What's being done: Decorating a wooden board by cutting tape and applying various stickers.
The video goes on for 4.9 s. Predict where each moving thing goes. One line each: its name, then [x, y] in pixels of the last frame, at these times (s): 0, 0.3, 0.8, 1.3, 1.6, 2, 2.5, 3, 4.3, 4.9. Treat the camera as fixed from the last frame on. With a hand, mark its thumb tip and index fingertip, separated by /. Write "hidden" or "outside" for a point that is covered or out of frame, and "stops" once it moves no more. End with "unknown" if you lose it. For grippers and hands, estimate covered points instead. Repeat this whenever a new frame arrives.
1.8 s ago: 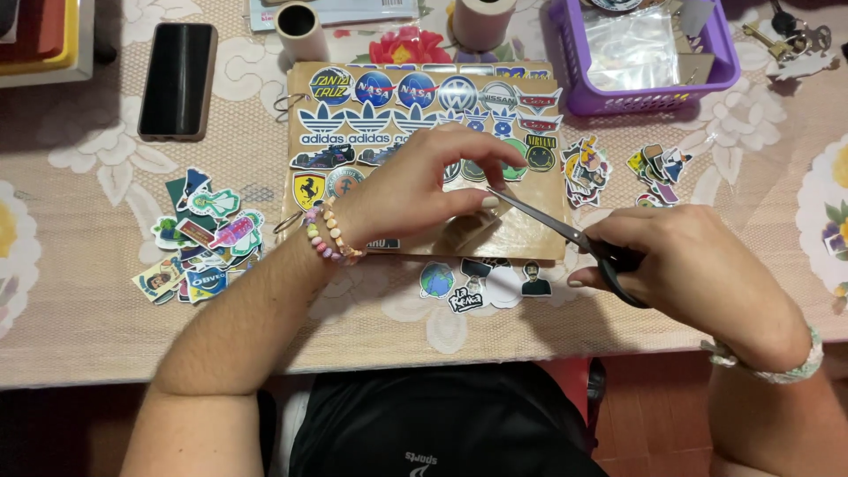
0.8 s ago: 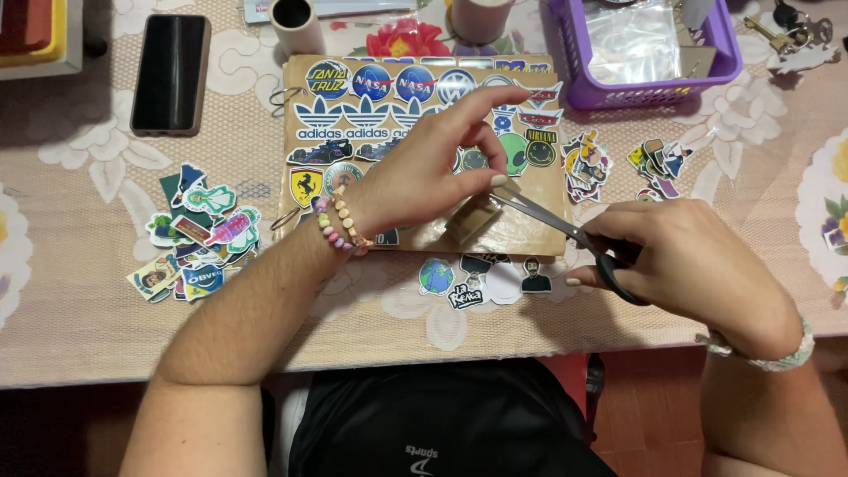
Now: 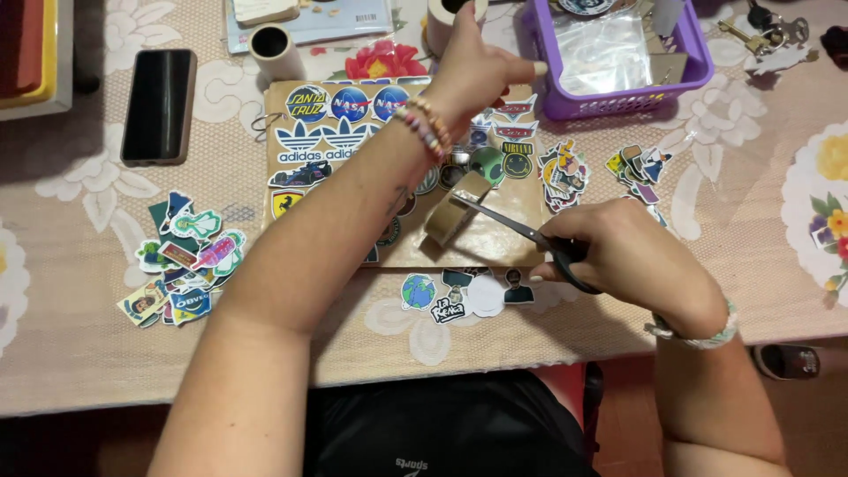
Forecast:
left hand: [543, 71]/[477, 3] [536, 42]/[500, 13] [551, 41]/[514, 27] [549, 44]/[508, 10] [534, 11]/[499, 3] [524, 43]/[518, 49] [540, 51]/[518, 61] [546, 59]/[523, 66] [548, 82]/[529, 89] [462, 215]/[483, 183]
right hand: [536, 273]/[550, 256] [538, 273]/[558, 261] [549, 265]/[571, 257] [549, 262]/[571, 258] [547, 267]/[571, 258] [545, 269]/[572, 258] [553, 265]/[560, 259] [553, 266]/[566, 261] [556, 264]/[573, 259] [566, 267]/[570, 249]

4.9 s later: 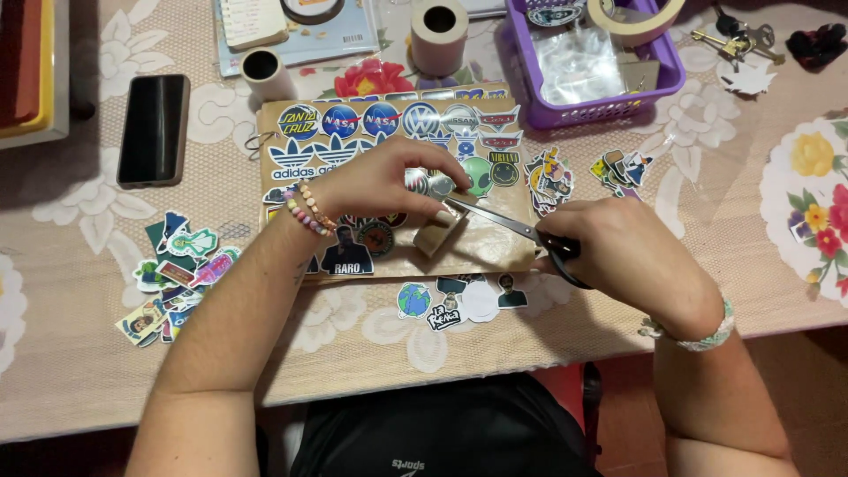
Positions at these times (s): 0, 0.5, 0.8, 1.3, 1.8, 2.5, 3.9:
black-handled scissors: [533, 235] [556, 211] [484, 241] [490, 234] [563, 258] [576, 219] [580, 217]
brown tape roll: [440, 229] [444, 228] [459, 216] [468, 223] [468, 232] [469, 232] [460, 229]
left hand: [451, 220]/[470, 188] [460, 195]/[459, 195] [454, 178]/[460, 169] [470, 179]/[472, 174] [490, 191]/[495, 186] [502, 184]/[504, 187] [481, 189]/[510, 138]
right hand: [554, 266]/[557, 249] [530, 251]/[566, 224] [441, 252]/[475, 234] [450, 244]/[479, 243] [528, 294]/[547, 255] [583, 277]/[585, 236] [589, 254]/[602, 239]

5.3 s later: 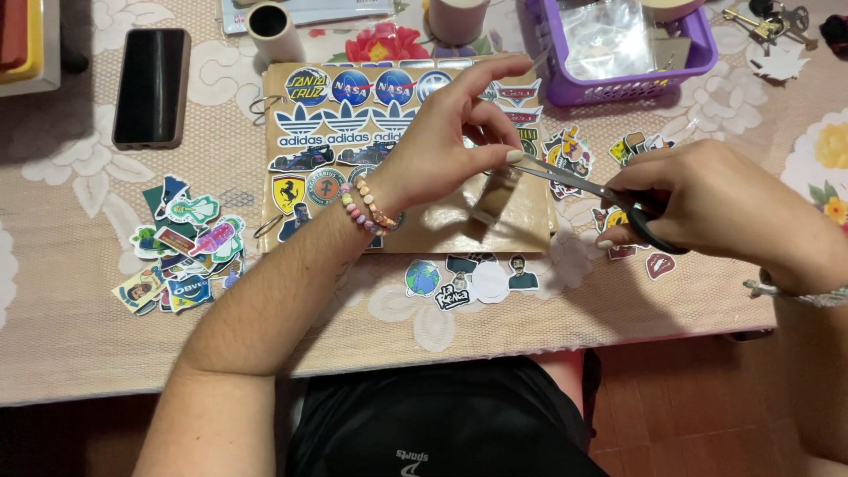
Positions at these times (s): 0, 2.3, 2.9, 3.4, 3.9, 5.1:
black-handled scissors: [606, 193] [559, 207] [563, 218] [568, 217] [566, 218] [575, 203]
brown tape roll: [493, 199] [477, 199] stops
right hand: [604, 245]/[632, 216] [572, 232]/[571, 223] [588, 243]/[576, 238] [590, 242]/[583, 241] [578, 245]/[579, 235] [581, 235]/[596, 221]

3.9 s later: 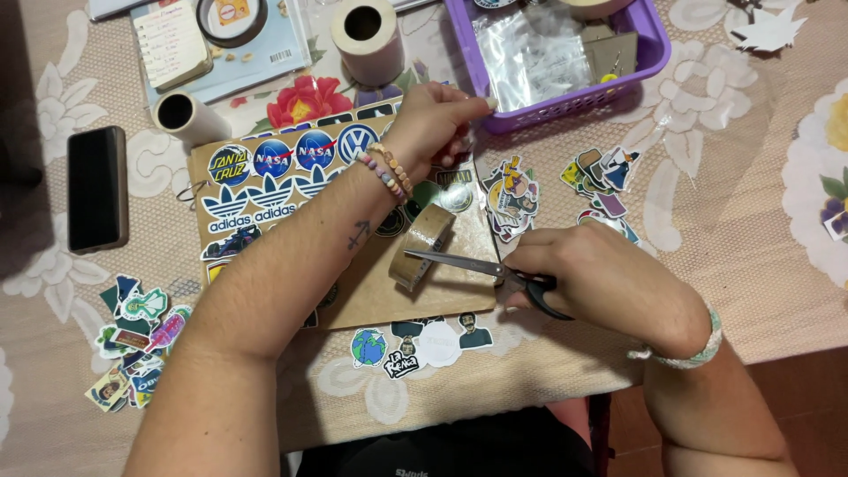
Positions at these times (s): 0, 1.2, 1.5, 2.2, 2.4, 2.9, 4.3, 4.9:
black-handled scissors: [500, 270] [501, 258] [496, 244] [443, 271] [447, 262] [510, 290] [531, 230] [531, 229]
brown tape roll: [420, 246] [419, 250] [419, 248] [433, 239] [430, 243] [408, 271] [407, 249] [408, 248]
left hand: [493, 100]/[475, 113] [402, 241]/[401, 231] [403, 225]/[402, 217] [393, 209]/[393, 204] [377, 225]/[375, 223] [380, 252]/[378, 242] [376, 222]/[376, 222] [381, 222]/[383, 209]
right hand: [516, 299]/[516, 288] [513, 293]/[526, 276] [503, 264]/[519, 246] [400, 278]/[436, 276] [402, 267]/[433, 268] [467, 322]/[492, 287] [545, 302]/[555, 254] [548, 298]/[562, 258]

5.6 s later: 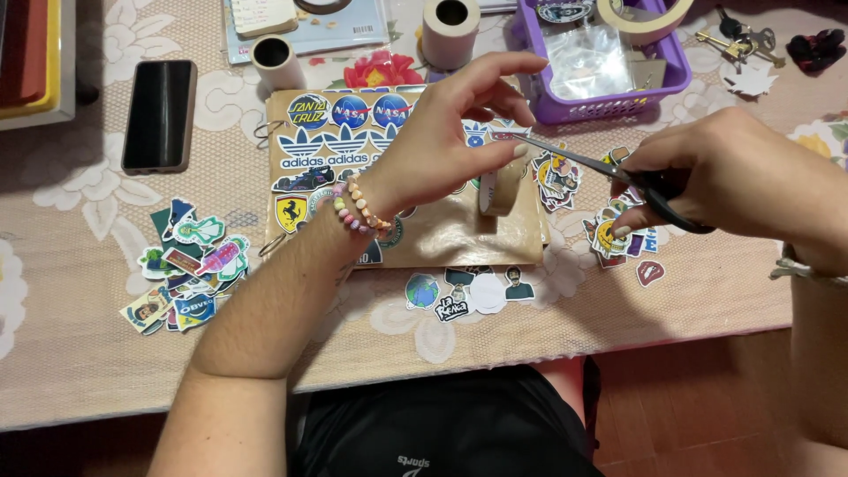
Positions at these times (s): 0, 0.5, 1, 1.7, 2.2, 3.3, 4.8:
black-handled scissors: [616, 172] [619, 169] [628, 170] [621, 181] [620, 239] [641, 237] [660, 221]
brown tape roll: [501, 186] [501, 187] [504, 189] [510, 204] [510, 204] [510, 204] [552, 204]
left hand: [515, 150]/[544, 71] [521, 147]/[530, 42] [526, 134]/[543, 43] [531, 120]/[511, 35] [559, 104]/[469, 76] [538, 112]/[489, 88] [565, 231]/[560, 133]
right hand: [622, 227]/[630, 193] [619, 211]/[648, 179] [640, 223]/[642, 179] [634, 229]/[637, 194] [635, 270]/[634, 262] [645, 274]/[644, 259] [634, 256]/[665, 238]

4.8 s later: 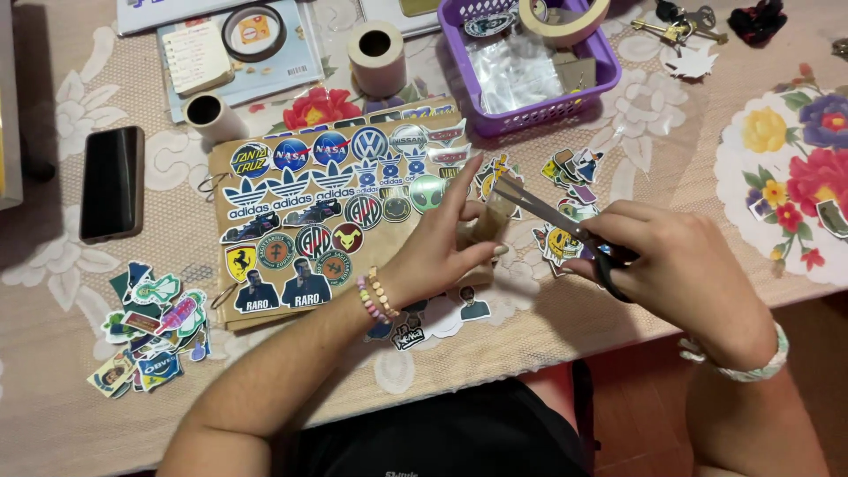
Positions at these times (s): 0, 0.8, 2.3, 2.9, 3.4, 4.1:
black-handled scissors: [580, 233] [498, 326] [615, 243] stops
brown tape roll: [488, 223] [446, 338] [744, 272] stops
left hand: [500, 250]/[478, 155] [440, 393]/[389, 284] [383, 396]/[394, 397] [373, 396]/[379, 389] [377, 403]/[383, 395] [330, 333]/[330, 307]
right hand: [567, 268]/[596, 247] [480, 344]/[486, 281] [457, 372]/[462, 338] [420, 364]/[419, 358] [429, 357]/[426, 349] [414, 298]/[415, 295]

